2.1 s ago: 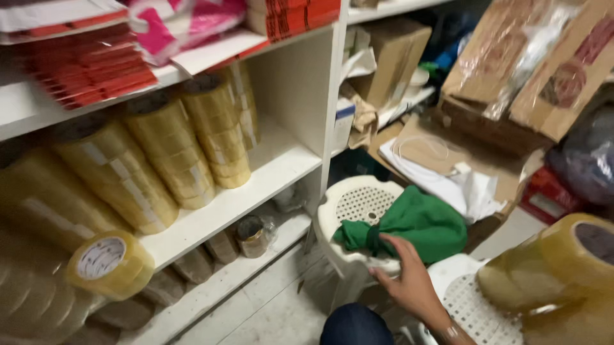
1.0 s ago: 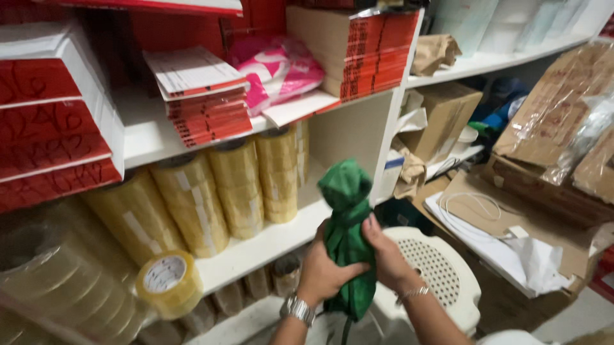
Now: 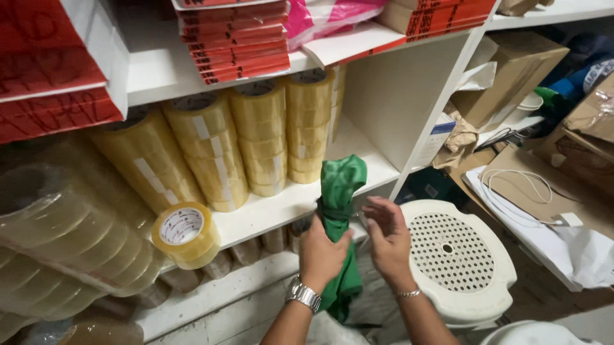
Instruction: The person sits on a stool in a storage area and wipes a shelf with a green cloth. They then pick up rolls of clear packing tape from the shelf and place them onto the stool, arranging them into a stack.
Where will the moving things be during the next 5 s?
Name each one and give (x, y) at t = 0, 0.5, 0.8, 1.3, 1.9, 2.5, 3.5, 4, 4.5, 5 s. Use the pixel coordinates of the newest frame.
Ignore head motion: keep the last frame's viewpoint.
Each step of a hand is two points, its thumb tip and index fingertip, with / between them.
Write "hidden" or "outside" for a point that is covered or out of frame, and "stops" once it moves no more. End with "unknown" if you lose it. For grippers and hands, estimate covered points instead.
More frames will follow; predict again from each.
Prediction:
green cloth with dark straps: (339, 235) (331, 231) (328, 238) (342, 259) (383, 259) (343, 234) (362, 239) (347, 252) (337, 236) (305, 231)
left hand: (352, 230)/(332, 214) (329, 243)/(319, 211) (322, 231)/(321, 220) (364, 257)/(364, 241) (387, 288)/(394, 255) (353, 240)/(347, 222) (360, 254)/(340, 188) (358, 268)/(351, 218) (328, 232)/(338, 217) (287, 229)/(320, 203)
right hand: (370, 219)/(372, 202) (340, 233)/(347, 228) (426, 204)/(416, 212) (378, 217)/(377, 184) (409, 204)/(390, 215) (357, 223)/(346, 217) (406, 256)/(414, 266) (403, 250)/(399, 270) (416, 274)/(413, 274) (435, 264)/(428, 266)

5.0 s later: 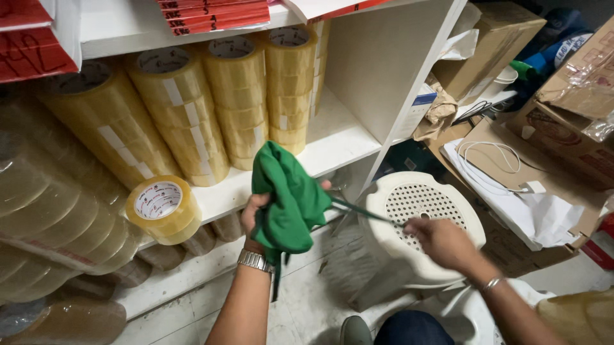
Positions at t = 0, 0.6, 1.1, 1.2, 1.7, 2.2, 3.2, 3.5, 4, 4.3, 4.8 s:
green cloth with dark straps: (286, 201) (328, 199) (395, 232) (372, 212) (371, 228) (422, 275) (370, 241) (370, 239) (379, 229) (378, 238) (382, 243)
left hand: (267, 199)/(300, 173) (334, 202)/(320, 173) (398, 255)/(374, 194) (378, 233)/(351, 186) (356, 232)/(361, 214) (396, 284)/(406, 242) (367, 244)/(358, 212) (371, 244)/(375, 228) (376, 245)/(359, 214) (375, 252)/(370, 232) (385, 253)/(377, 232)
right hand: (411, 230)/(405, 232) (390, 325)/(413, 319) (375, 184)/(371, 177) (397, 205)/(396, 204) (410, 311)/(412, 304) (388, 223)/(390, 233) (383, 246)/(379, 241) (399, 247)/(403, 241) (408, 246)/(424, 229) (400, 263)/(405, 262) (382, 225)/(402, 233)

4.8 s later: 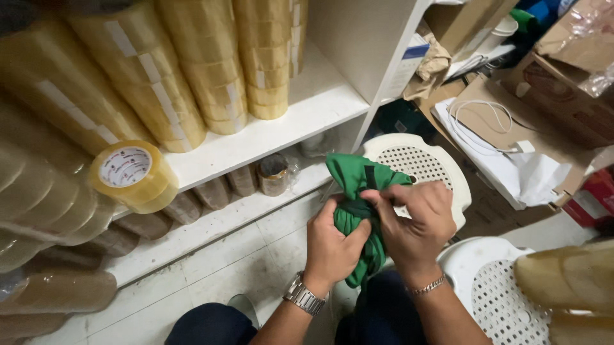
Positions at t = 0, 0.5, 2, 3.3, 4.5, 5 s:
green cloth with dark straps: (363, 209) (336, 196) (330, 192) (317, 182) (286, 182) (282, 175)
left hand: (366, 219)/(359, 198) (342, 209)/(330, 187) (335, 195)/(328, 184) (317, 193)/(308, 184) (302, 180)/(286, 161) (285, 177)/(278, 166)
right hand: (363, 191)/(383, 198) (348, 197)/(347, 181) (342, 194)/(327, 194) (330, 194)/(336, 204) (382, 193)/(373, 214) (314, 239)/(326, 254)

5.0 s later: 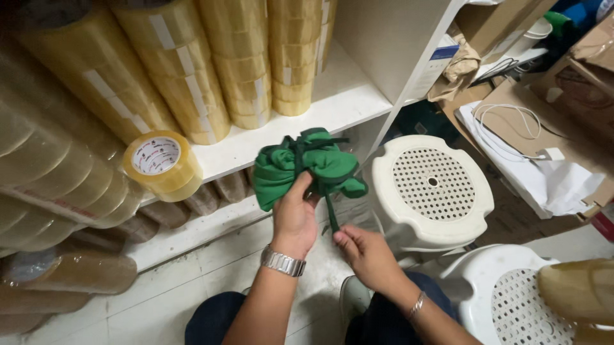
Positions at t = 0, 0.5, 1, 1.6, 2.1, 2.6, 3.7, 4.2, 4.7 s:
green cloth with dark straps: (307, 171) (345, 187) (355, 200) (355, 196) (360, 200) (360, 204) (347, 202) (358, 208) (345, 203)
left hand: (310, 173)/(303, 162) (347, 186)/(339, 165) (354, 211)/(365, 185) (360, 214)/(346, 189) (377, 209)/(376, 178) (360, 218)/(361, 180) (356, 204)/(349, 185) (368, 216)/(353, 173) (353, 208)/(345, 177)
right hand: (335, 236)/(347, 252) (346, 205)/(346, 213) (372, 171)/(367, 164) (377, 203)/(363, 206) (371, 202)/(412, 172) (366, 197)/(381, 188) (359, 206)/(366, 187) (367, 192)/(382, 189) (359, 193)/(355, 184)

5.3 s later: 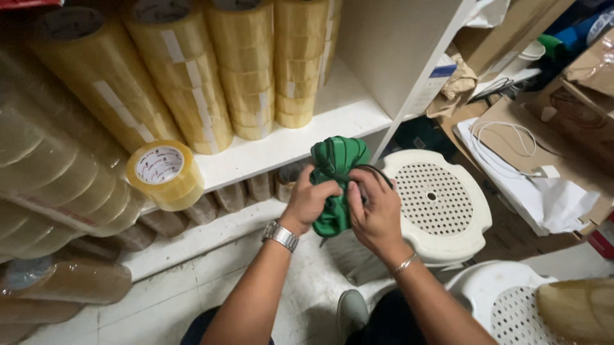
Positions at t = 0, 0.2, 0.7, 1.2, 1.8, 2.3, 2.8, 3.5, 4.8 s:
green cloth with dark straps: (336, 184) (324, 177) (312, 173) (316, 176) (336, 202) (335, 199) (339, 205) (342, 191) (359, 186)
left hand: (341, 192)/(334, 178) (330, 184)/(327, 166) (322, 174)/(312, 144) (326, 186)/(312, 155) (339, 212)/(344, 186) (339, 206)/(343, 189) (348, 211)/(350, 190) (344, 194)/(341, 181) (332, 178)/(314, 153)
right hand: (353, 181)/(347, 176) (339, 173)/(336, 164) (328, 163)/(323, 155) (325, 170)/(325, 158) (331, 221)/(355, 213) (349, 197)/(346, 188) (359, 205)/(356, 194) (359, 191)/(357, 191) (373, 180)/(357, 189)

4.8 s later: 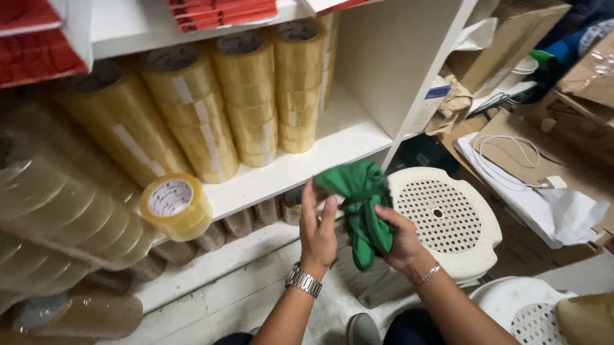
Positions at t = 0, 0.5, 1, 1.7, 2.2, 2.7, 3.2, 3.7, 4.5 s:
green cloth with dark straps: (360, 206) (352, 225) (357, 221) (353, 224) (360, 120) (346, 125) (247, 192) (274, 170) (307, 166)
left hand: (332, 200)/(314, 177) (325, 232)/(325, 215) (258, 267)/(252, 250) (191, 225)/(173, 209) (199, 221)/(175, 208) (196, 221)/(172, 206) (217, 204)/(197, 181) (208, 200)/(184, 191) (207, 202)/(191, 198)
right hand: (372, 200)/(359, 209) (360, 223)/(355, 209) (360, 216)/(358, 205) (354, 217)/(353, 209) (354, 127)/(369, 94) (351, 136)/(352, 119) (259, 217)/(250, 194) (282, 190)/(273, 161) (320, 185)/(305, 158)

